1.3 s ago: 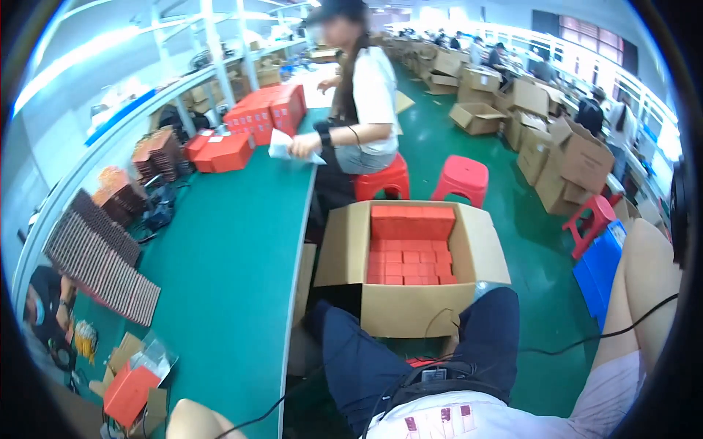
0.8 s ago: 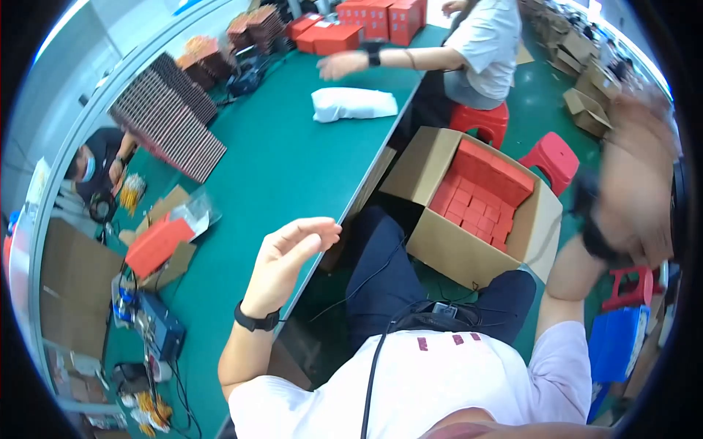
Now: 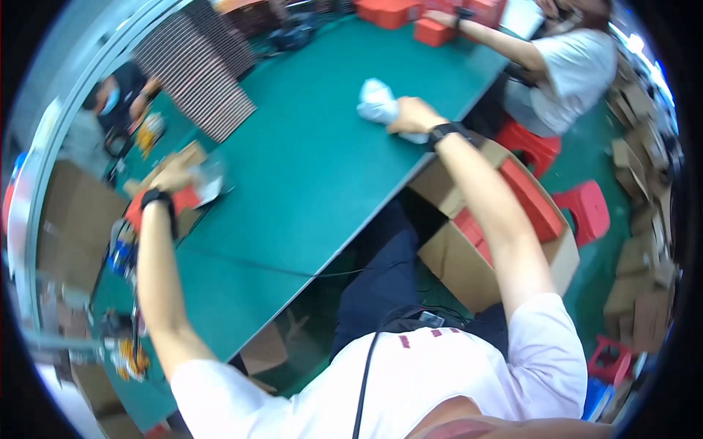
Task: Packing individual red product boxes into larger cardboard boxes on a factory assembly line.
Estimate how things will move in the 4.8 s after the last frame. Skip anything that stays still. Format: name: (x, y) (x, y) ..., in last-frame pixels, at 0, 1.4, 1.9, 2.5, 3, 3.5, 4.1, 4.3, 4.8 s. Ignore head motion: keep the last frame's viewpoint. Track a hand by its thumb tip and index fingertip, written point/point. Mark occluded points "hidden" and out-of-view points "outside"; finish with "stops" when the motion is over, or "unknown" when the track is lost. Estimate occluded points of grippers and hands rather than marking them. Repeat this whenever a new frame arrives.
white wrapped handheld fan: (387, 109) (363, 162) (428, 263) (392, 141) (358, 156) (365, 153) (368, 141) (357, 85) (335, 109)
red handheld fan box: (159, 205) (297, 174) (297, 174) (306, 158) (294, 165) (297, 166) (300, 163) (347, 140) (368, 160)
clear plastic tray: (209, 180) (359, 155) (359, 155) (359, 155) (359, 155) (359, 155) (372, 145) (372, 99) (338, 106)
left hand: (194, 184)/(196, 147) (386, 199)/(387, 181) (388, 238)/(424, 186) (311, 186)/(298, 113) (323, 192)/(318, 140) (323, 192)/(316, 140) (339, 183)/(327, 117) (372, 162)/(315, 80) (353, 121)/(311, 69)
right hand: (393, 133)/(397, 118) (440, 215)/(421, 201) (402, 250)/(386, 236) (439, 150)/(398, 120) (370, 159)/(344, 145) (378, 121)/(371, 109) (394, 174)/(393, 132) (405, 131)/(395, 64) (386, 114)/(366, 57)

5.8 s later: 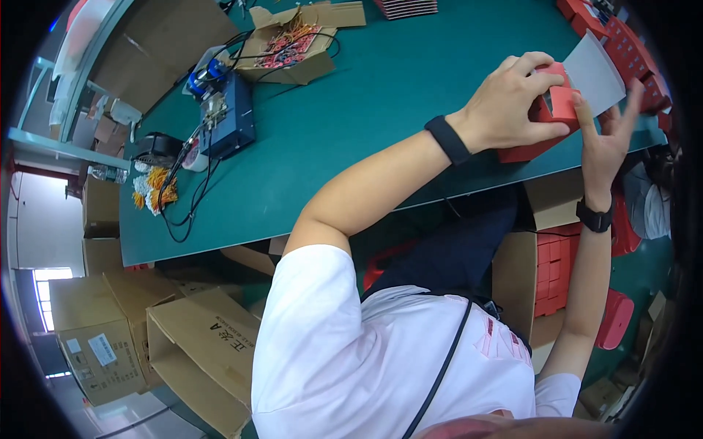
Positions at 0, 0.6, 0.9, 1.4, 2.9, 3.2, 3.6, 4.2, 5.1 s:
red handheld fan box: (540, 115) (535, 102) (537, 112) (535, 125) (582, 232) (583, 233) (585, 235) stops
left hand: (563, 134)/(561, 87) (562, 131)/(535, 66) (550, 146)/(521, 81) (528, 127)/(516, 81) (504, 220)/(508, 207) (498, 233)/(501, 223) (472, 302)/(465, 283) unknown
right hand: (589, 102)/(625, 84) (544, 91)/(550, 65) (545, 96)/(542, 76) (520, 109)/(535, 89) (576, 231)/(585, 227) (565, 252)/(578, 260) (630, 356)/(617, 346) unknown

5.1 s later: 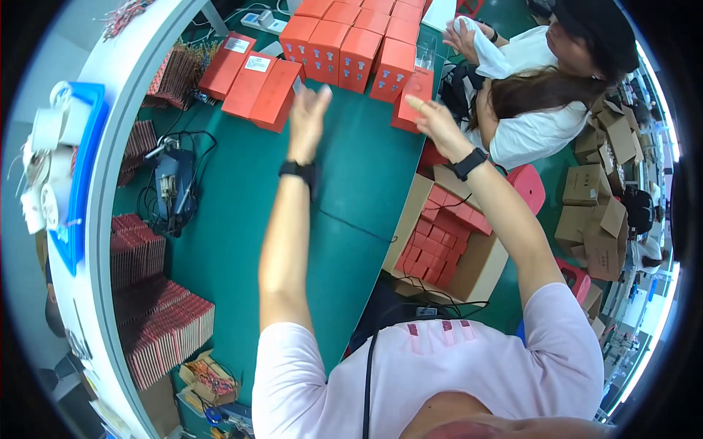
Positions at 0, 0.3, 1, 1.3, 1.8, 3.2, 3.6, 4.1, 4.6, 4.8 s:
row of four red boxes: (345, 57) (334, 55) (352, 93) (345, 154) (275, 255) (285, 248) (278, 240) (272, 325) (279, 320) (286, 309)
left hand: (327, 88)/(308, 84) (297, 17)/(291, 29) (328, 49)/(321, 47) (336, 103)/(332, 94) (228, 236)/(221, 221) (280, 264)/(263, 264) (280, 253)/(281, 238) (275, 343)/(268, 335) stops
right hand: (411, 99)/(412, 103) (409, 60)/(411, 68) (373, 137)/(363, 141) (367, 223)/(359, 221) (330, 289)/(343, 293) (343, 262)/(348, 223) (312, 234)/(301, 188) (280, 317)/(274, 284) (276, 301)/(280, 258) (222, 256)/(232, 190)

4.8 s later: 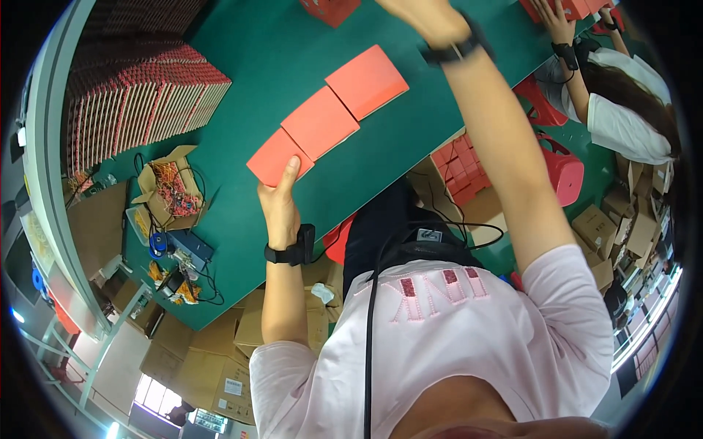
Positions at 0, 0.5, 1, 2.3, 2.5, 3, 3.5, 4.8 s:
row of four red boxes: (323, 121) (334, 107) (343, 126) (501, 165) (499, 155) stops
row of five red boxes: hidden hidden hidden (380, 69) (380, 69) (380, 69) (380, 69) (514, 248)
left hand: (290, 162)/(281, 153) (281, 161)/(276, 153) (264, 171)/(263, 160) (498, 142)/(490, 129) (492, 137)/(486, 119) (486, 135)/(484, 132) (381, 220)/(357, 199) (468, 197)/(459, 177)
right hand: outside (378, 44)/outside (407, 110)/(419, 90) (513, 196)/(513, 194) (512, 182)/(513, 177) (505, 189)/(500, 182) (571, 162)/(552, 124) (530, 291)/(529, 286)

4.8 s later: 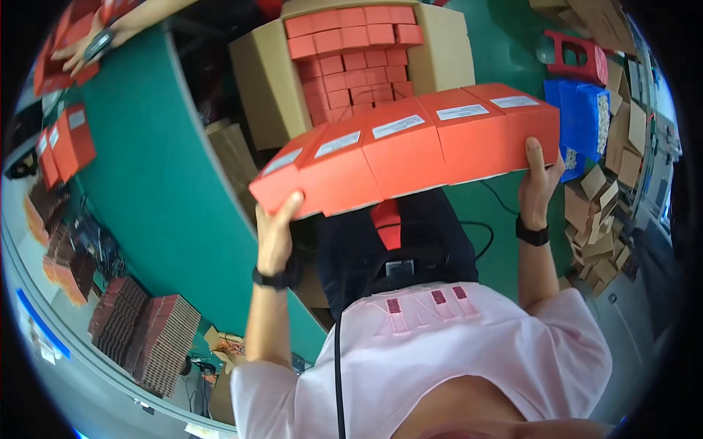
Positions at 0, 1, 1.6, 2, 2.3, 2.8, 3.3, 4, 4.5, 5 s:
row of five red boxes: (404, 151) (356, 58) (348, 55) stops
row of five red boxes: hidden hidden (115, 197) (115, 197) (115, 197) (121, 190) (137, 208) (535, 242) (409, 132) (359, 83)
left hand: (292, 195)/(286, 177) (307, 69)/(295, 71) (305, 74)/(313, 81) (318, 219)/(301, 194) (188, 289)/(208, 255) (174, 275)/(186, 245) (186, 286)/(193, 263) (367, 275)/(368, 220) (312, 152)/(312, 139) (303, 90)/(298, 90)
right hand: (528, 135)/(527, 122) (404, 57)/(406, 54) (394, 64)/(389, 79) (354, 254)/(324, 138) (58, 173)/(76, 84) (65, 128)/(76, 113) (84, 154)/(104, 115) (654, 273)/(654, 250) (511, 136)/(518, 126) (420, 80)/(422, 79)

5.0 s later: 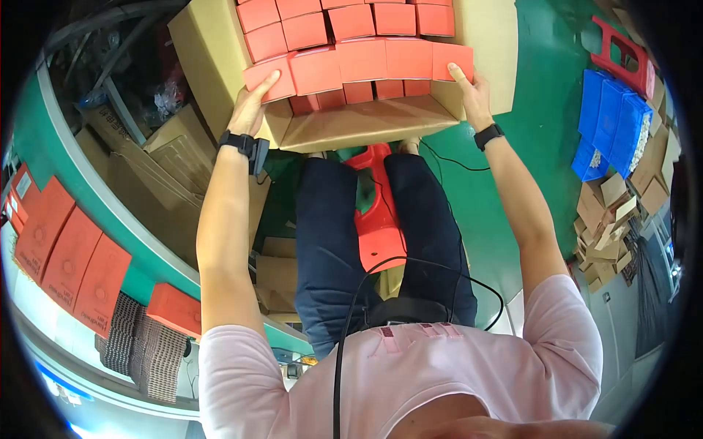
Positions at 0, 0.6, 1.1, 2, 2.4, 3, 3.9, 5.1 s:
row of five red boxes: (361, 61) (351, 50) stops
row of five red boxes: (82, 263) (82, 263) (82, 263) (88, 274) (95, 214) (97, 228) (106, 244) (455, 391)
left hand: (277, 74)/(274, 69) (287, 62)/(304, 56) (306, 95)/(305, 91) (216, 305)/(202, 305) (182, 326)/(152, 338) (144, 326)/(119, 338) (149, 329)/(161, 302) (306, 334)/(315, 287)
right hand: (451, 66)/(453, 61) (423, 60)/(418, 62) (420, 107)/(411, 107) unknown

